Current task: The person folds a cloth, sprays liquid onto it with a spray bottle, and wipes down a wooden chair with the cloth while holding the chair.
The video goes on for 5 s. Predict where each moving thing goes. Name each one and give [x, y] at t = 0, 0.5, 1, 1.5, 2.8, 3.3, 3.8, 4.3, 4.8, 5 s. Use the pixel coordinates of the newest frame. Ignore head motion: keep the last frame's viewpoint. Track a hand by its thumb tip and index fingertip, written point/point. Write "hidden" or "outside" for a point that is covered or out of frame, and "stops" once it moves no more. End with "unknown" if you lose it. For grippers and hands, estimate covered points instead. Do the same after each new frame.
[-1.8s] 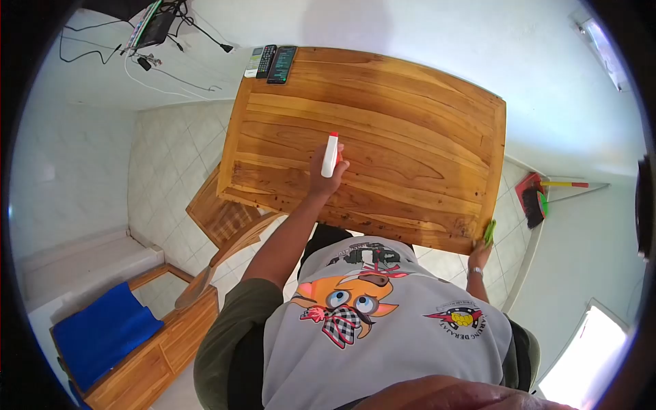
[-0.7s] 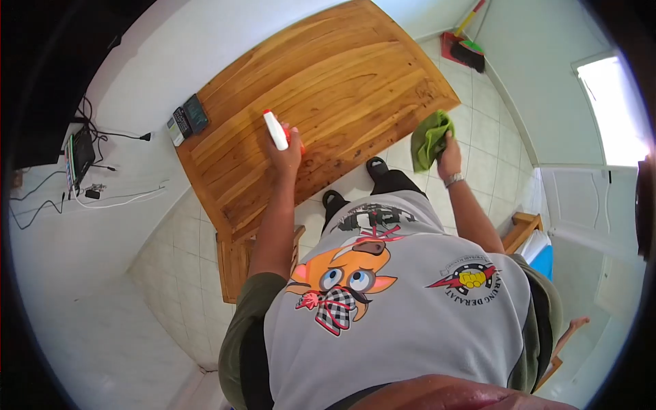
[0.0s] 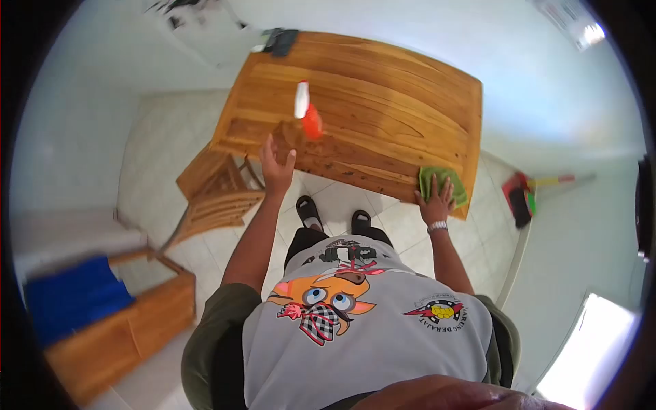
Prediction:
green cloth: [442, 184] [441, 174] [315, 229] [234, 225] hidden [223, 277] [255, 309] [288, 302] [273, 280] [275, 267]
wooden slat-back chair: [213, 197] [209, 204] [198, 213] [201, 208] [198, 226] [203, 246] [234, 274] [262, 271] [247, 245] [248, 228]
left hand: [292, 151]/[268, 135] [182, 226]/[162, 221] [172, 250]/[152, 248] [167, 251]/[156, 246] [166, 259]/[162, 254] [170, 275]/[166, 271] [192, 295]/[188, 289] [211, 265]/[211, 260] [195, 226]/[196, 219] [204, 203]/[205, 195]
right hand: [414, 193]/[432, 174] [442, 182]/[448, 172] [316, 220]/[320, 218] [234, 221]/[232, 192] [217, 241]/[213, 227] [220, 268]/[221, 261] [257, 303]/[261, 298] [291, 296]/[300, 292] [276, 272]/[286, 269] [279, 255]/[288, 251]

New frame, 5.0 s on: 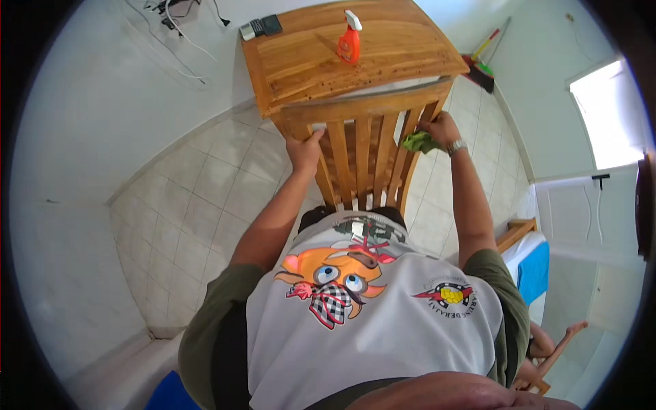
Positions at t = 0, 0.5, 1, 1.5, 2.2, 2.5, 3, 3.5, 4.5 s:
orange spray bottle with white nozzle: [351, 42] [351, 42] [351, 42] [351, 42] [339, 26] outside [360, 168] [330, 196] [273, 94]
green cloth: [419, 142] [408, 119] [402, 105] [399, 107] [432, 189] [435, 186] [408, 137] [372, 155] [364, 183]
wooden slat-back chair: [361, 149] [359, 135] [355, 125] [359, 122] [352, 116] stops
left hand: [320, 128]/[314, 125] [320, 106]/[316, 102] [313, 96]/[303, 94] [381, 12]/[353, 0] [348, 15]/[336, 19] outside [372, 143]/[353, 125] [340, 177]/[332, 157] [304, 124]/[291, 115]
right hand: [420, 123]/[421, 119] [407, 102]/[412, 103] [401, 87]/[410, 80] [404, 90]/[410, 83] [440, 173]/[438, 172] [445, 168]/[435, 176] [422, 139]/[406, 133] [378, 138]/[364, 139] [370, 185]/[366, 179]

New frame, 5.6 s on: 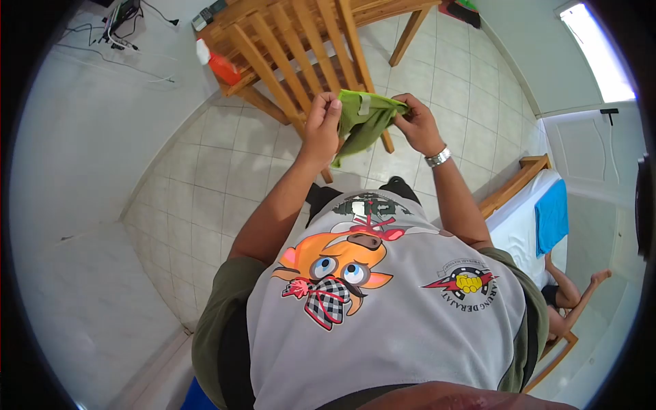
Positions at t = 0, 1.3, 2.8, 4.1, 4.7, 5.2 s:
green cloth: [364, 119] [477, 74] outside outside outside outside
left hand: [338, 103]/[341, 101] [478, 80]/[469, 68] [453, 7]/outside outside outside outside
right hand: [390, 116]/[389, 105] [484, 85]/[479, 82] outside outside outside outside

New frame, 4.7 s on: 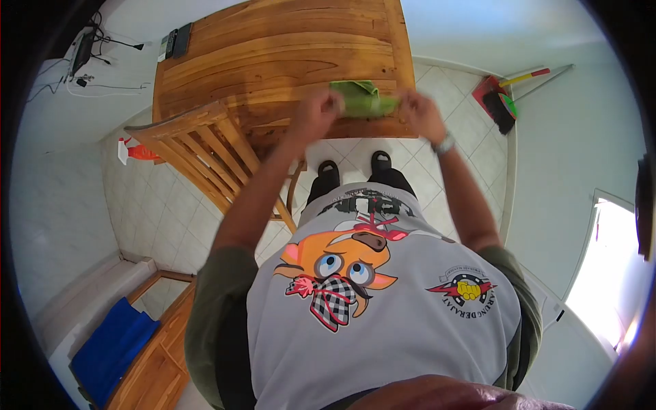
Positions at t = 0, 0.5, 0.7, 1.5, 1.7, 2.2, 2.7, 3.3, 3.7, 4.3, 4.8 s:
green cloth: [361, 98] [369, 22] [358, 77] [352, 123] [351, 123] [355, 139] [364, 185] [337, 241] [252, 269] [239, 258] [250, 225]
left hand: [341, 108]/[338, 102] [335, 19]/[332, 12] [337, 100]/[333, 93] [330, 104]/[324, 96] [329, 126]/[319, 119] [337, 144]/[332, 135] [338, 194]/[334, 180] [314, 264]/[296, 246] [245, 297]/[245, 292] [236, 268]/[232, 263] [165, 198]/[156, 196]
right hand: [403, 101]/[398, 94] [415, 21]/[407, 16] [402, 94]/[395, 89] [376, 108]/[382, 101] [377, 141]/[388, 134] [378, 149]/[386, 139] [390, 187]/[392, 171] [380, 221]/[335, 223] [266, 268]/[249, 257] [246, 254]/[232, 247] [264, 231]/[251, 210]

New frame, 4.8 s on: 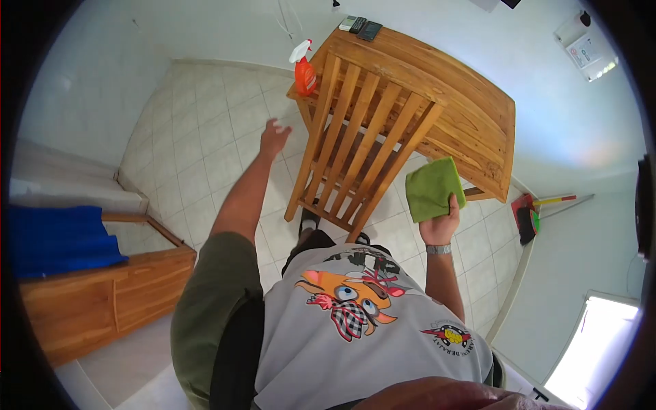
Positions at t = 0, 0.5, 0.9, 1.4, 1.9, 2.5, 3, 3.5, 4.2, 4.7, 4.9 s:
orange spray bottle with white nozzle: [304, 72] [307, 68] [291, 78] [305, 130] [294, 134] [302, 159] [297, 127] [297, 65] [298, 56] [298, 61] [298, 62]
green cloth: [434, 189] [394, 176] [383, 158] [370, 121] [366, 127] [371, 144] [460, 126] [425, 84] [341, 49] [342, 90] [426, 86]
left hand: [292, 127]/[275, 120] [316, 71]/[309, 47] [302, 73]/[309, 56] [321, 128]/[337, 123] [314, 129]/[326, 125] [321, 152]/[331, 144] [307, 114]/[312, 100] [307, 47]/[314, 38] [313, 45]/[323, 43] [305, 40]/[317, 42] [305, 44]/[318, 44]
right hand: [454, 196]/[442, 178] [414, 183]/[407, 168] [404, 163]/[395, 148] [391, 122]/[379, 111] [388, 130]/[376, 118] [394, 147]/[381, 135] [459, 120]/[457, 121] [408, 66]/[437, 77] [314, 48]/[344, 41] [364, 90]/[360, 85] [415, 86]/[423, 92]

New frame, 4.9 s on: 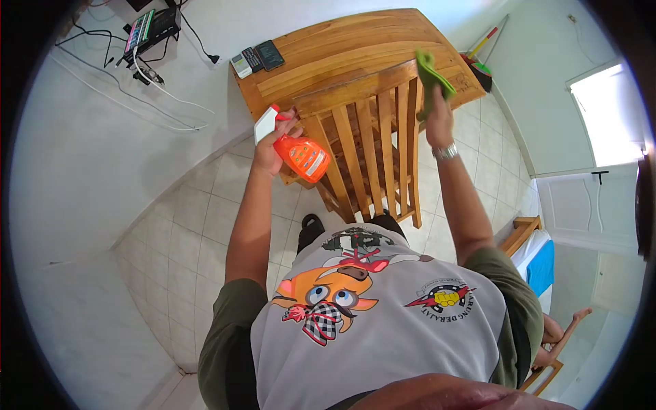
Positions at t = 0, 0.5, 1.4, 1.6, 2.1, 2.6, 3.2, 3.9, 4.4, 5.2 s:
orange spray bottle with white nozzle: [296, 152] [304, 151] [310, 154] [297, 153] [298, 202] [304, 211] [321, 211] [344, 197] [367, 190] [331, 206]
green cloth: [432, 82] [340, 87] [394, 72] [333, 105] [452, 102] [424, 89] [418, 157] [429, 196] [416, 154] [417, 80]
left hand: [281, 127]/[287, 115] [291, 124]/[291, 111] [295, 126]/[293, 113] [283, 129]/[288, 117] [279, 181]/[282, 171] [290, 189]/[290, 181] [314, 191]/[314, 183] [354, 183]/[352, 163] [392, 174]/[398, 162] [338, 187]/[337, 169]
right hand: [430, 91]/[427, 87] [342, 99]/[334, 77] [368, 86]/[386, 60] [313, 132]/[320, 98] [459, 103]/[445, 100] [408, 95]/[425, 82] [410, 159]/[421, 152] [441, 197]/[429, 193] [439, 154]/[421, 145] [409, 90]/[410, 87]

